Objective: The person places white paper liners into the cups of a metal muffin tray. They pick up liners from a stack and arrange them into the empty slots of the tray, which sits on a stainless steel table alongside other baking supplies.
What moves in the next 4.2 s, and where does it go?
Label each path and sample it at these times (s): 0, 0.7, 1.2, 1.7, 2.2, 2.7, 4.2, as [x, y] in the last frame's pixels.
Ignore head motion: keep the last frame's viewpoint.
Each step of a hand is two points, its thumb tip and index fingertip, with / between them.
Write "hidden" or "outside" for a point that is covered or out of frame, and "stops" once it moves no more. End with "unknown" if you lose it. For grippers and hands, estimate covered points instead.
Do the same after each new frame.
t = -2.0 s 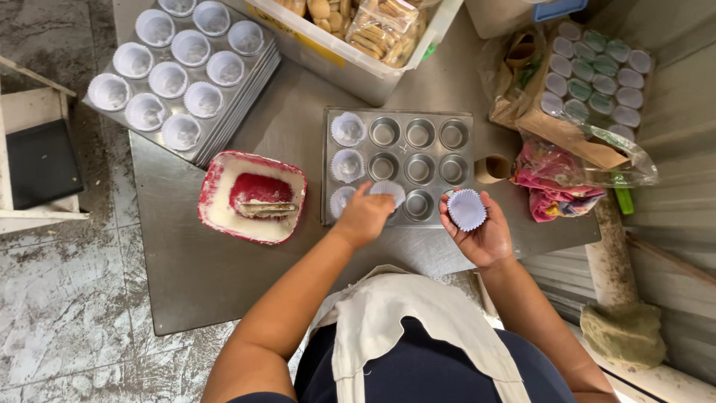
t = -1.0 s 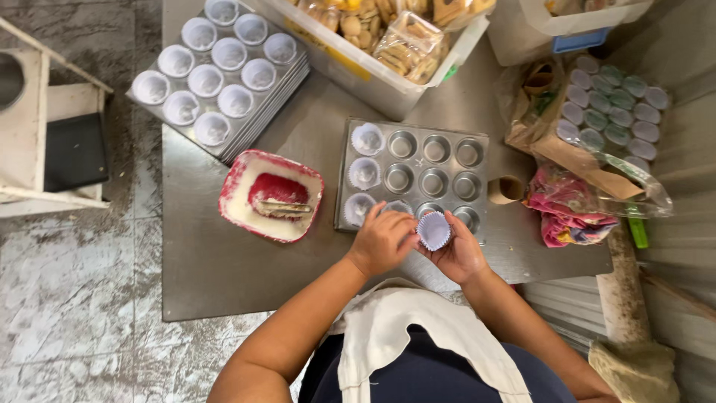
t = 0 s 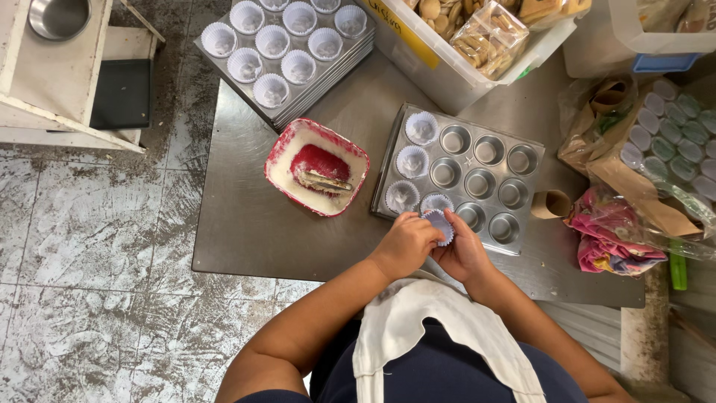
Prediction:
stack of white paper liners: [440, 227] [437, 229] [401, 219] [338, 163] [430, 212] [486, 236] [489, 229]
white paper liner: hidden hidden [325, 175] [272, 199] [322, 181] hidden [446, 175]
grease-covered brush: [326, 182] [326, 182] [326, 182] [319, 164] [334, 170] stops
left hand: [434, 245]/[442, 241] [433, 247]/[439, 236] [329, 192]/[323, 183] [275, 213]/[269, 206] [316, 189]/[320, 189] [325, 205]/[324, 204] [479, 248]/[497, 239]
right hand: [450, 211]/[434, 215] [448, 211]/[430, 217] [408, 193]/[382, 200] [346, 145]/[330, 154] [443, 187]/[412, 190] [505, 215]/[468, 211] [508, 218]/[477, 214]

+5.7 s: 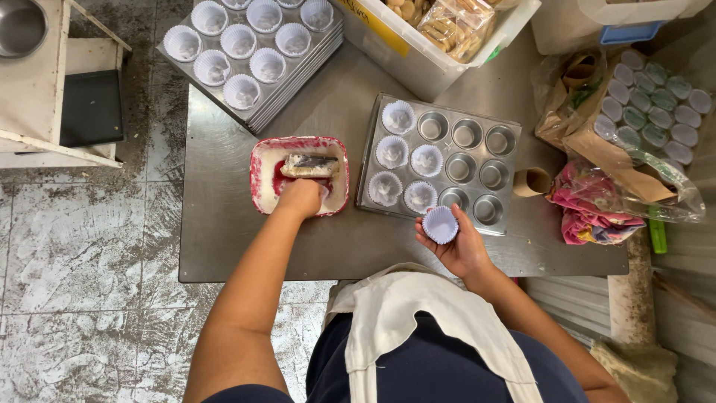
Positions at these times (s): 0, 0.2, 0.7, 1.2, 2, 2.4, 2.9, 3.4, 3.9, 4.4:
stack of white paper liners: [440, 225] [442, 226] [473, 238] [505, 253] [505, 255] [494, 249] [448, 216] [395, 221] [401, 221] [411, 223]
white paper liner: [322, 193] [344, 175] [407, 123] [429, 125] [433, 130] [425, 127] stops
left hand: [321, 193]/[320, 197] [321, 206]/[324, 205] [404, 118]/[408, 120] [426, 140]/[432, 140] [457, 158]/[437, 139] [462, 170]/[463, 148] [448, 243]/[456, 220] [391, 240]/[397, 238] [315, 181]/[309, 180] [312, 203]/[315, 201]
right hand: [456, 205]/[430, 211] [459, 206]/[433, 212] [494, 222]/[464, 222] [529, 241]/[499, 236] [528, 244]/[499, 240] [518, 233]/[486, 230] [459, 194]/[434, 200] [404, 196]/[391, 207] [411, 196]/[388, 209] [424, 198]/[399, 210]

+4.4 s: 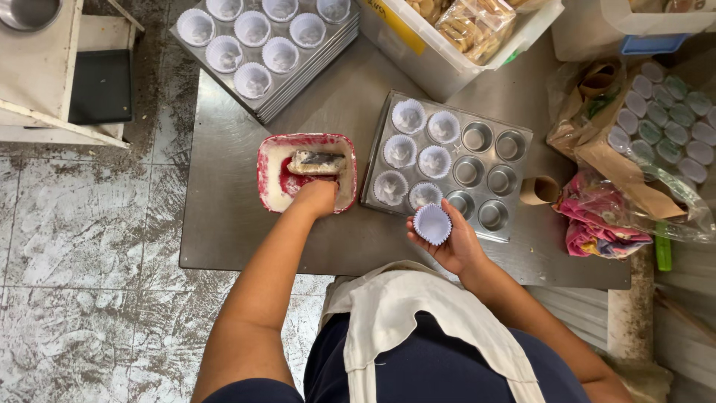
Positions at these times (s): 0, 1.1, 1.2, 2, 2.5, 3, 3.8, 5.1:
stack of white paper liners: [432, 224] [533, 252] [533, 252] [503, 210] [427, 216] [433, 225] [496, 243] [482, 211]
white paper liner: hidden hidden hidden hidden [427, 211] [329, 185] [439, 159] [473, 168]
left hand: [329, 198]/[332, 195] [486, 145]/[492, 144] [482, 148]/[490, 147] [493, 226]/[499, 224] [415, 228]/[419, 209] [326, 192]/[327, 193] [434, 151]/[437, 153] [477, 228]/[496, 220]
right hand: [447, 200]/[421, 210] [557, 239]/[528, 234] [557, 239]/[528, 234] [519, 195]/[490, 198] [438, 189]/[417, 201] [447, 202]/[420, 213] [520, 228]/[491, 227] [498, 196]/[472, 198]

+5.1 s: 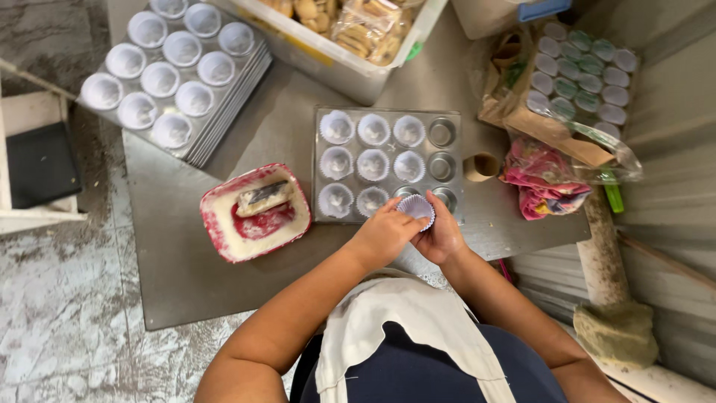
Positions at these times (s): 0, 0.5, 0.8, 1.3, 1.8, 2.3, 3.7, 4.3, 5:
stack of white paper liners: [416, 213] [384, 225] [386, 227] [392, 229] [422, 231] [430, 229] [485, 260] [421, 227] [371, 227]
white paper liner: hidden [378, 221] [290, 198] [289, 215] [288, 228] [290, 206] [410, 204] stops
left hand: [412, 233]/[427, 221] [371, 245]/[379, 231] [298, 214]/[296, 209] [293, 232]/[296, 229] [279, 238]/[289, 226] [283, 209]/[288, 209] [425, 236]/[415, 211] [410, 244]/[425, 230] [315, 227]/[312, 216]
right hand: [430, 193]/[406, 202] [390, 199]/[373, 213] [396, 201]/[373, 215] [401, 204]/[378, 219] [436, 208]/[410, 219] [445, 208]/[419, 216] [503, 239]/[476, 243] [434, 205]/[412, 210] [379, 200]/[358, 216]

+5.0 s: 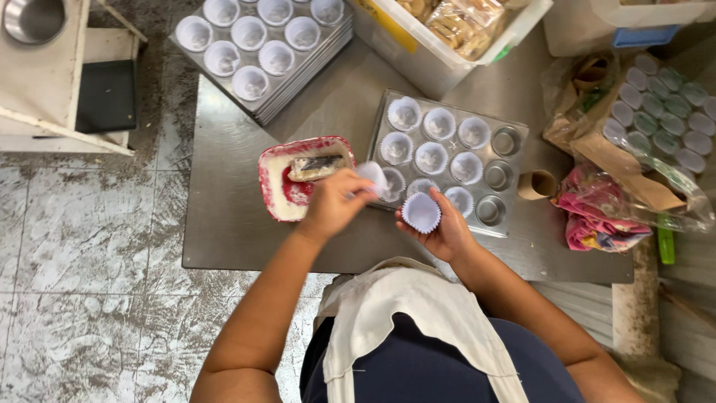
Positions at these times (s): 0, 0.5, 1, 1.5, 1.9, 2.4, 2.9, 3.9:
stack of white paper liners: [421, 213] [424, 221] [468, 234] [528, 280] [531, 269] [489, 220] [420, 216] [391, 226]
white paper liner: [370, 179] [378, 174] [385, 170] [507, 141] stops
left hand: [372, 199]/[370, 187] [322, 202]/[323, 201] [382, 158]/[387, 160] [506, 153]/[509, 152] [512, 167]/[508, 156] [484, 238]/[502, 234] [411, 232]/[424, 223] [328, 207]/[330, 203]
right hand: [435, 188]/[409, 199] [439, 196]/[414, 208] [489, 215]/[459, 219] [553, 269]/[525, 263] [557, 258]/[526, 252] [503, 206]/[476, 207] [431, 195]/[417, 206] [400, 201]/[379, 214]

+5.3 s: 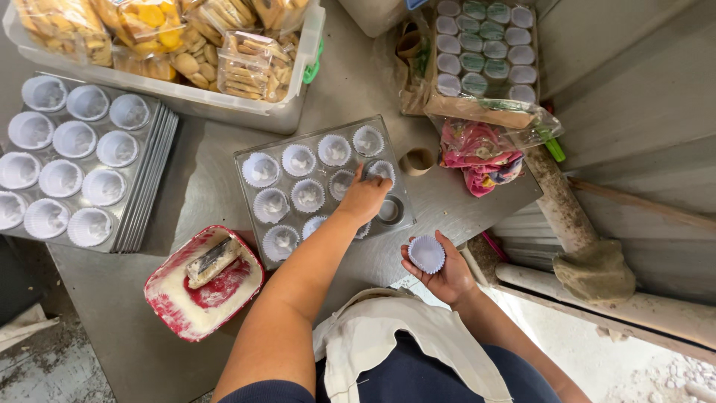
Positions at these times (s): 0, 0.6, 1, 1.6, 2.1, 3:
stack of white paper liners: [426, 253] [392, 229] [327, 251] [309, 269] [331, 258] [473, 261]
white paper liner: hidden hidden hidden [214, 275] [249, 281] [396, 216]
left hand: [379, 191]/[386, 184] [383, 239]/[387, 222] [318, 273]/[324, 260] [223, 285]/[225, 283] [243, 284]/[248, 280] [392, 232]/[390, 230]
right hand: [439, 232]/[413, 240] [399, 206]/[376, 218] [331, 221]/[317, 239] [306, 240]/[294, 262] [334, 233]/[316, 251] [493, 243]/[463, 245]

